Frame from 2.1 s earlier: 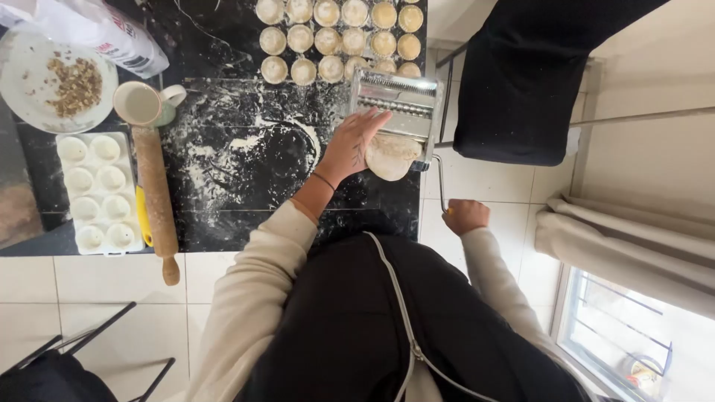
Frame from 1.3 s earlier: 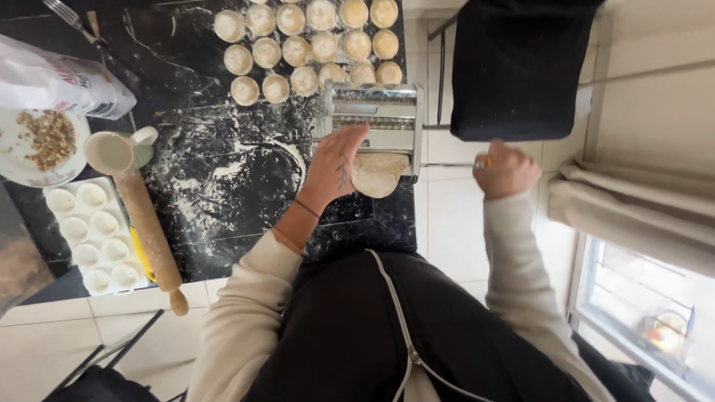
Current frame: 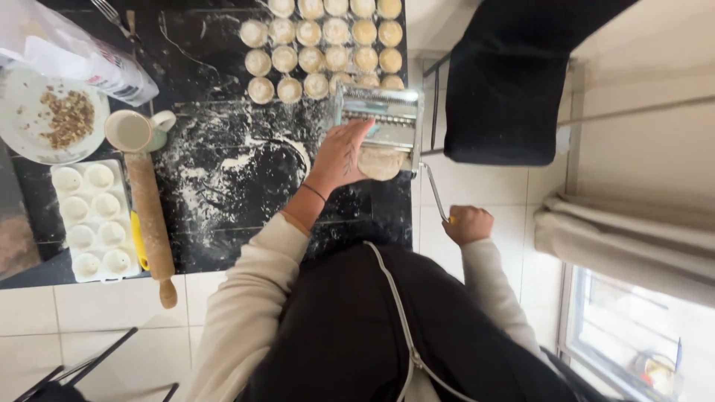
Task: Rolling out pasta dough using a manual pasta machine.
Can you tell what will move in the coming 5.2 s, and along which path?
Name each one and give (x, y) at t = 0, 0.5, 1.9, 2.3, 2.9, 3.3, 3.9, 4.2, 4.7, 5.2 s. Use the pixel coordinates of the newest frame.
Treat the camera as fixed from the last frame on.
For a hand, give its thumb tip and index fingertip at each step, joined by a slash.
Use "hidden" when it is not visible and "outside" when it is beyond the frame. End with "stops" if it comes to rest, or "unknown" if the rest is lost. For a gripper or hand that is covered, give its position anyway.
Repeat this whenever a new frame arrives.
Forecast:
sheet of pasta dough: (381, 163) (385, 151) (381, 149) (381, 149) (381, 149) (381, 149) (381, 149) (381, 149) hidden hidden
pasta machine crank with yellow handle: (441, 209) (469, 166) (453, 195) (457, 121) (430, 174) (446, 197) (452, 119) (429, 161) (462, 174) (456, 96)
left hand: (381, 178)/(373, 119) (371, 176)/(363, 100) (376, 177)/(362, 106) (376, 171)/(358, 103) (369, 144)/(354, 102) (362, 138)/(349, 101) (362, 138)/(353, 105) (362, 136)/(356, 105) (361, 178)/(350, 154) (361, 182)/(354, 165)
right hand: (450, 214)/(452, 217) (495, 167)/(490, 183) (464, 204)/(470, 207) (479, 114)/(482, 123) (433, 186)/(437, 189) (452, 212)/(458, 214) (466, 104)/(465, 104) (428, 158)/(438, 158) (459, 170)/(469, 181) (469, 138)/(506, 120)

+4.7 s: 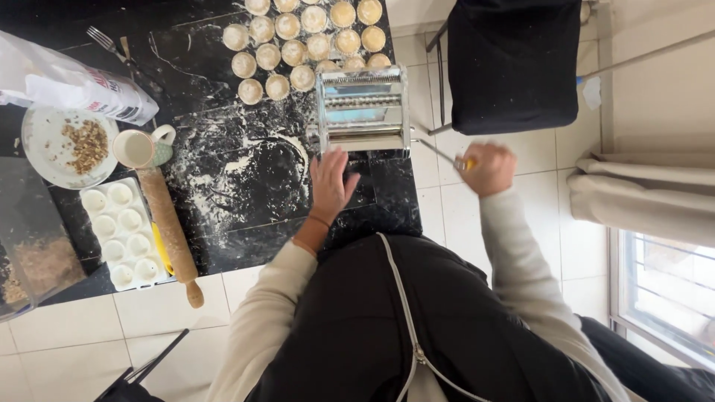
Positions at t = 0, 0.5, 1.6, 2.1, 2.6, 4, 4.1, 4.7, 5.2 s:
sheet of pasta dough: hidden hidden hidden hidden (355, 146) (281, 190) (280, 190) (283, 196) (242, 183)
pasta machine crank with yellow handle: (450, 159) (430, 84) stops
left hand: (359, 175)/(344, 153) (361, 178)/(351, 163) (356, 140)/(344, 146) (344, 137)/(338, 142) (351, 157)/(348, 150) (239, 190)/(250, 194) (234, 194)/(242, 194) (241, 202)/(238, 205) (209, 214)/(209, 218)
right hand: (456, 153)/(469, 162) (463, 118)/(496, 94) (422, 182)/(425, 167) (419, 188)/(417, 180) (418, 191)/(418, 187) (296, 180)/(286, 162) (307, 177)/(301, 159) (321, 175)/(329, 167) (264, 142)/(271, 132)

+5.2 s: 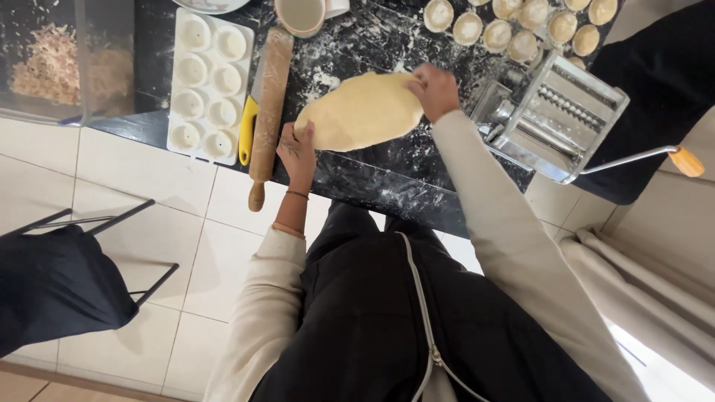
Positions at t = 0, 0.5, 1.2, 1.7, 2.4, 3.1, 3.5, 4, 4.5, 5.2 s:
sheet of pasta dough: (361, 112) (361, 114) (358, 119) (353, 104) (387, 145) (378, 118) (383, 120) (380, 89) (372, 108) (356, 83)
left hand: (312, 124)/(305, 127) (357, 139)/(338, 107) (325, 129)/(314, 126) (331, 141)/(332, 134) (351, 128)/(348, 125) (372, 131)/(364, 91) (406, 138)/(408, 102) (361, 108)/(349, 74) (398, 119)/(402, 85) (427, 77)/(434, 59)
right hand: (404, 84)/(415, 77) (377, 102)/(382, 68) (393, 104)/(396, 100) (398, 119)/(394, 108) (430, 137)/(432, 131) (387, 140)/(389, 106) (389, 169)/(401, 141) (399, 105)/(420, 70) (405, 149)/(405, 127) (470, 121)/(471, 107)

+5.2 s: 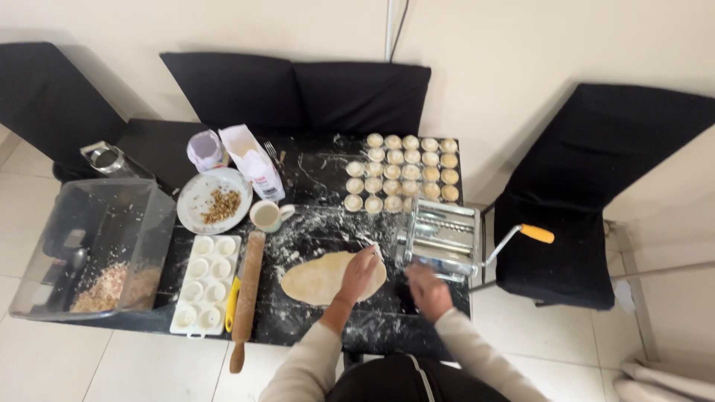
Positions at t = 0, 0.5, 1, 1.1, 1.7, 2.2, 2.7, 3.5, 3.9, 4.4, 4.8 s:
sheet of pasta dough: (330, 278) (334, 292) (334, 292) (334, 292) (334, 292) (334, 292) (334, 292) (328, 296) (314, 308) (325, 314) (338, 312)
left hand: (378, 263)/(377, 251) (405, 247)/(403, 246) (406, 250)/(407, 265) (405, 250)/(404, 267) (410, 251)/(407, 253) (408, 250)/(406, 257) (407, 253)/(403, 261) (290, 307)/(281, 306) (290, 328)/(278, 324) (288, 319)/(280, 312) (290, 304)/(298, 298)
right hand: (412, 281)/(408, 272) (452, 256)/(450, 253) (455, 268)/(455, 260) (455, 268)/(454, 260) (453, 270)/(451, 262) (455, 275)/(452, 264) (453, 279)/(451, 267) (406, 274)/(401, 267) (322, 293)/(317, 272) (331, 313)/(330, 293) (340, 314)/(343, 305)

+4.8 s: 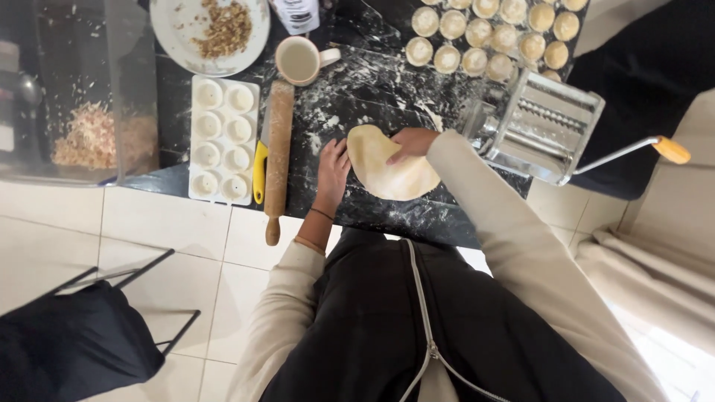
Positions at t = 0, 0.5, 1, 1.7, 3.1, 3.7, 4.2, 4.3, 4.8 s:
sheet of pasta dough: (391, 165) (480, 144) (579, 123) (584, 121) (578, 122) (568, 125) (566, 128) (565, 128) (559, 130)
pasta machine crank with yellow handle: (645, 143) (645, 143) (645, 143) (645, 143) (546, 224) (544, 162) (575, 228) (593, 207) (527, 190)
left hand: (330, 147)/(336, 138) (452, 119)/(470, 125) (601, 91)/(592, 102) (623, 92)/(609, 102) (592, 89)/(583, 102) (581, 90)/(576, 102) (573, 82)/(573, 104) stops
right hand: (390, 166)/(390, 153) (508, 161)/(495, 146) (595, 150)/(613, 119) (554, 155)/(554, 146) (559, 230)/(556, 239) (574, 146)/(570, 154) (593, 226)/(591, 238) (623, 203)/(622, 217) (534, 186)/(539, 192)

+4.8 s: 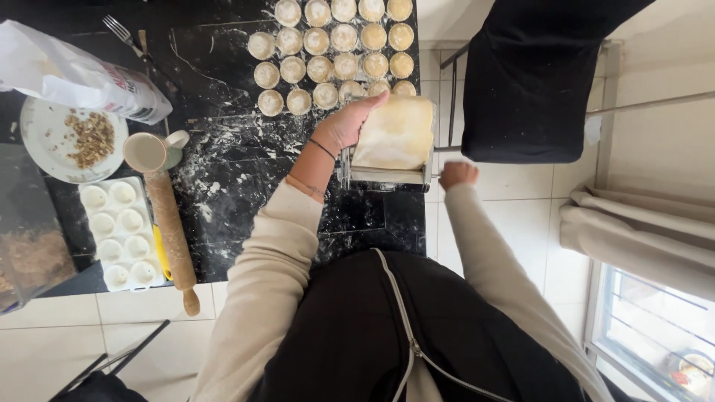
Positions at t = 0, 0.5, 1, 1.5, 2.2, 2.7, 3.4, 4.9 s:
sheet of pasta dough: (394, 132) (395, 126) (392, 130) (393, 131) (392, 135) (403, 145) (400, 145) (390, 147)
pasta machine crank with yellow handle: (440, 175) (477, 184) (442, 180) (476, 186) (448, 210) (480, 162) (474, 149) (462, 201)
left hand: (386, 90)/(403, 107) (381, 100)/(394, 111) (383, 97)/(395, 111) (389, 104)/(392, 104) (396, 106)/(394, 115) (414, 144)/(416, 119) (420, 154)/(415, 148) (388, 143)/(373, 129)
right hand: (443, 171)/(450, 174) (505, 170)/(504, 187) (453, 181)/(455, 193) (506, 173)/(503, 190) (456, 221)/(461, 224) (503, 150)/(505, 162) (498, 134)/(501, 144) (474, 203)/(480, 205)

